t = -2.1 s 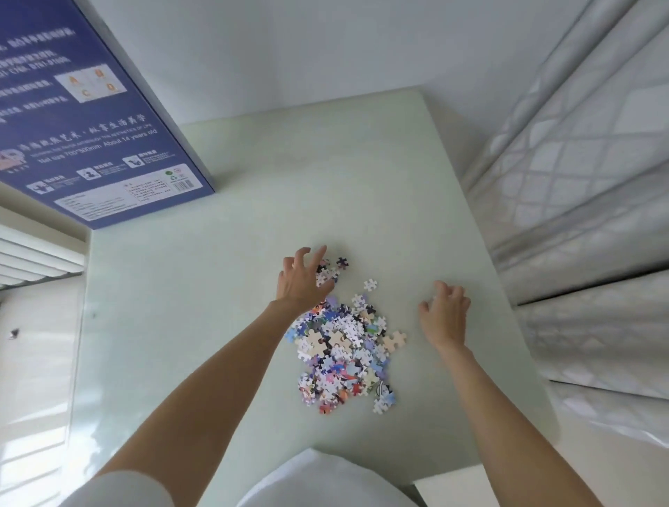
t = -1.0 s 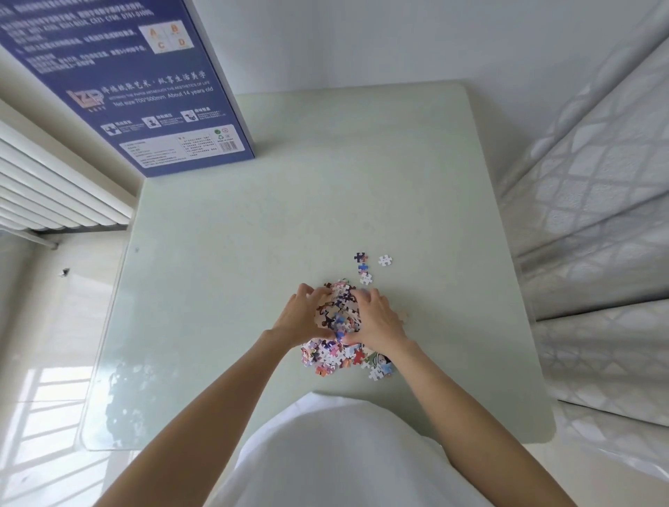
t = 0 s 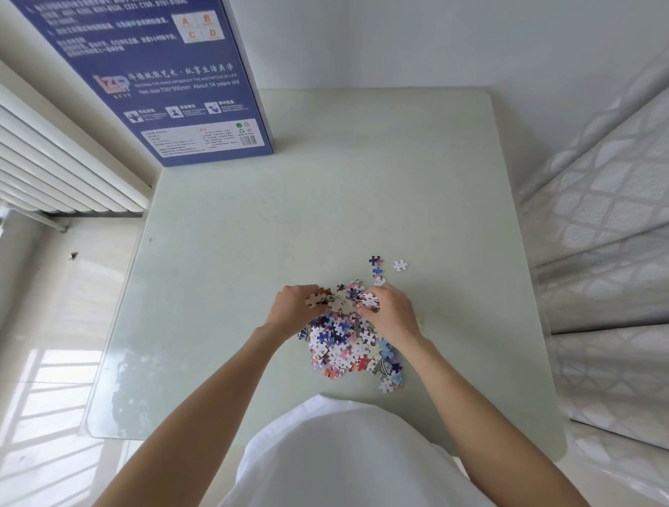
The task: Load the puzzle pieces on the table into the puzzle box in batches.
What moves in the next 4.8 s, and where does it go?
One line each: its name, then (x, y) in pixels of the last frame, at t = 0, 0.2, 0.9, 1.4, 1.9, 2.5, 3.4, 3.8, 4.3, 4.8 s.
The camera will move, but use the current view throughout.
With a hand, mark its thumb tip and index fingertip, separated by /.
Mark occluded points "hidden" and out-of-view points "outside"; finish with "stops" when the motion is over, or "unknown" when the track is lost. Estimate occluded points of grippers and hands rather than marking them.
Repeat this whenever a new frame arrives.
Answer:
handful of puzzle pieces: (318, 299) (304, 292) (218, 156) outside outside hidden hidden hidden hidden hidden
handful of puzzle pieces: (366, 300) (370, 292) (298, 147) outside outside outside hidden hidden hidden hidden
left hand: (328, 305)/(322, 291) (312, 298)/(308, 290) (230, 162)/(229, 155) outside outside outside (263, 200)/(271, 185) (311, 327)/(299, 287) (331, 334)/(320, 300) (338, 326)/(332, 291)
right hand: (357, 304)/(364, 286) (359, 292)/(368, 275) (288, 149)/(284, 136) outside outside outside (348, 223)/(344, 215) (348, 289)/(359, 266) (339, 326)/(334, 292) (347, 307)/(348, 284)

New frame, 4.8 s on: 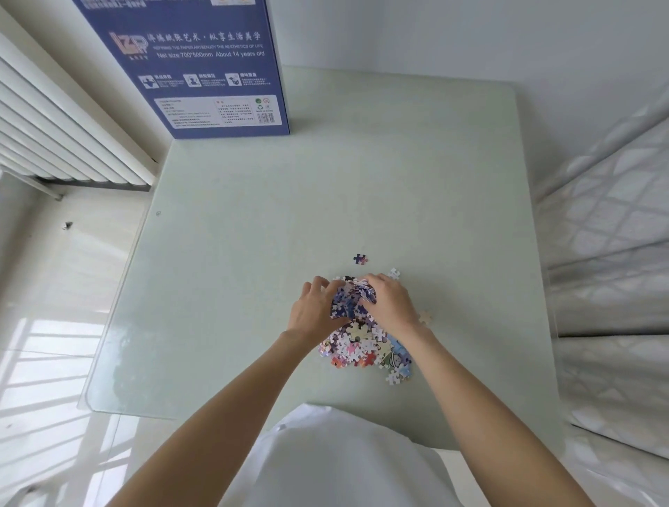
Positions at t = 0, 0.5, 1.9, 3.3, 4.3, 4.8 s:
handful of puzzle pieces: (340, 302) (333, 295) outside hidden hidden hidden
handful of puzzle pieces: (364, 293) (376, 284) outside hidden hidden hidden
left hand: (349, 316)/(344, 280) (335, 298)/(335, 287) outside outside (338, 362)/(341, 300) (346, 348)/(344, 303)
right hand: (358, 297)/(360, 274) (367, 288)/(378, 274) outside outside (355, 355)/(376, 301) (348, 343)/(364, 304)

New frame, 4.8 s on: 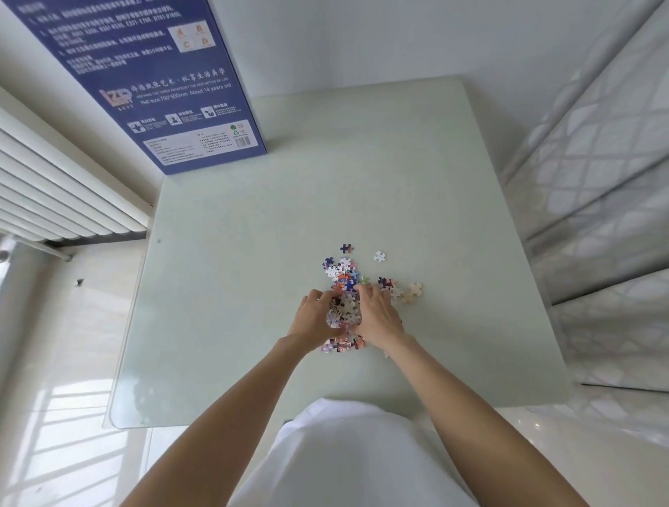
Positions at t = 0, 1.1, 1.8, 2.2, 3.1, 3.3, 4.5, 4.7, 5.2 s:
handful of puzzle pieces: hidden (315, 304) (292, 267) (188, 115) hidden hidden hidden hidden hidden
handful of puzzle pieces: hidden (345, 302) (356, 264) (283, 131) outside outside hidden hidden hidden
left hand: (346, 330)/(338, 290) (322, 308)/(316, 308) (295, 274)/(285, 280) (201, 122)/(200, 121) outside outside (272, 189)/(283, 176) (322, 252)/(327, 222) (353, 293)/(354, 264)
right hand: (347, 325)/(356, 287) (343, 310)/(346, 290) (349, 268)/(355, 260) (270, 136)/(275, 123) outside outside (344, 214)/(342, 204) (396, 269)/(403, 249) (366, 301)/(375, 280)

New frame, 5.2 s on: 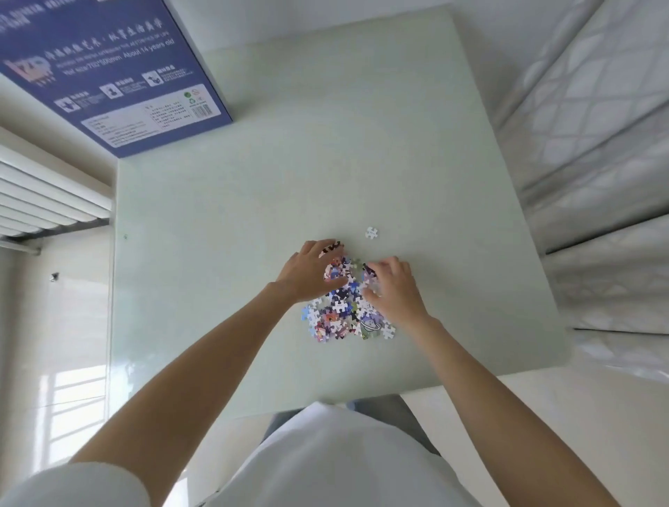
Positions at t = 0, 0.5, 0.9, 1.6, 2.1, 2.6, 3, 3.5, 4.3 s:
handful of puzzle pieces: hidden hidden hidden (319, 278) (301, 272) (225, 199) outside outside hidden
handful of puzzle pieces: hidden hidden hidden (350, 274) (354, 265) (295, 188) outside outside hidden
left hand: (347, 277)/(344, 245) (340, 324)/(331, 266) (334, 302)/(329, 269) (326, 284)/(327, 270) (309, 278)/(308, 268) (227, 206)/(227, 194) outside outside outside
right hand: (362, 285)/(369, 260) (350, 323)/(359, 265) (341, 313)/(342, 264) (342, 286)/(350, 265) (348, 271)/(351, 256) (282, 200)/(285, 178) outside outside outside

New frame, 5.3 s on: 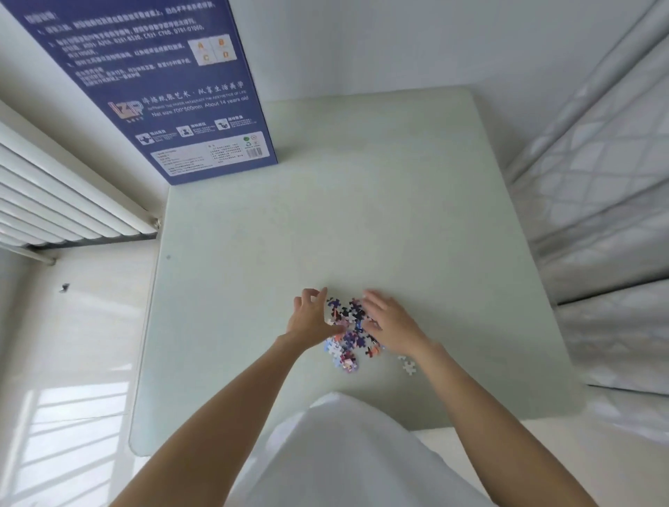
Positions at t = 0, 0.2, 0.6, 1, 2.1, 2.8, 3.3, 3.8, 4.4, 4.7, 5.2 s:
handful of puzzle pieces: hidden hidden hidden hidden (340, 329) (327, 323) (310, 292) outside hidden hidden hidden
handful of puzzle pieces: hidden hidden hidden hidden (358, 324) (362, 313) (359, 283) outside outside outside outside
left hand: (347, 327)/(326, 285) (357, 353)/(340, 299) (350, 357)/(333, 321) (348, 349)/(334, 325) (348, 338)/(345, 323) (338, 327)/(327, 335) (319, 297)/(311, 303) outside outside outside outside
right hand: (361, 319)/(359, 294) (392, 347)/(394, 302) (371, 339)/(361, 314) (354, 355)/(353, 291) (358, 336)/(358, 319) (358, 318)/(363, 311) (348, 289)/(352, 279) outside outside outside outside

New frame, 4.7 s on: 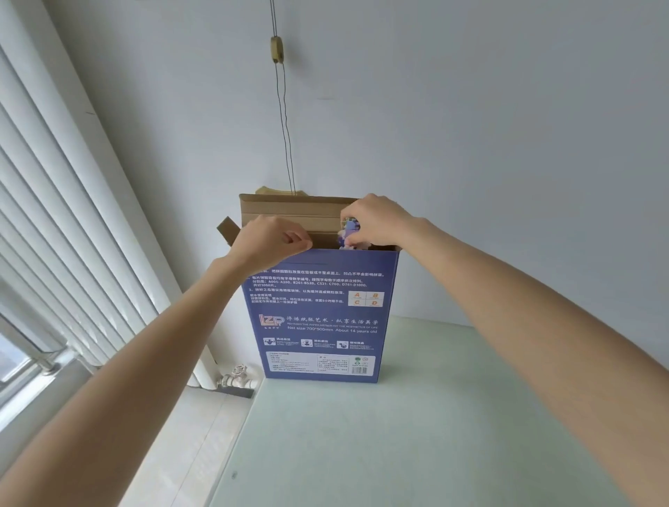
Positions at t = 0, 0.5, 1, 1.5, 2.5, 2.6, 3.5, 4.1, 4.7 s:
left hand: (310, 243)/(309, 247) (302, 246)/(311, 248) (326, 271)/(329, 269) outside outside outside outside outside outside
right hand: (349, 239)/(355, 228) (355, 236)/(343, 231) (394, 301)/(386, 301) outside outside outside outside outside outside

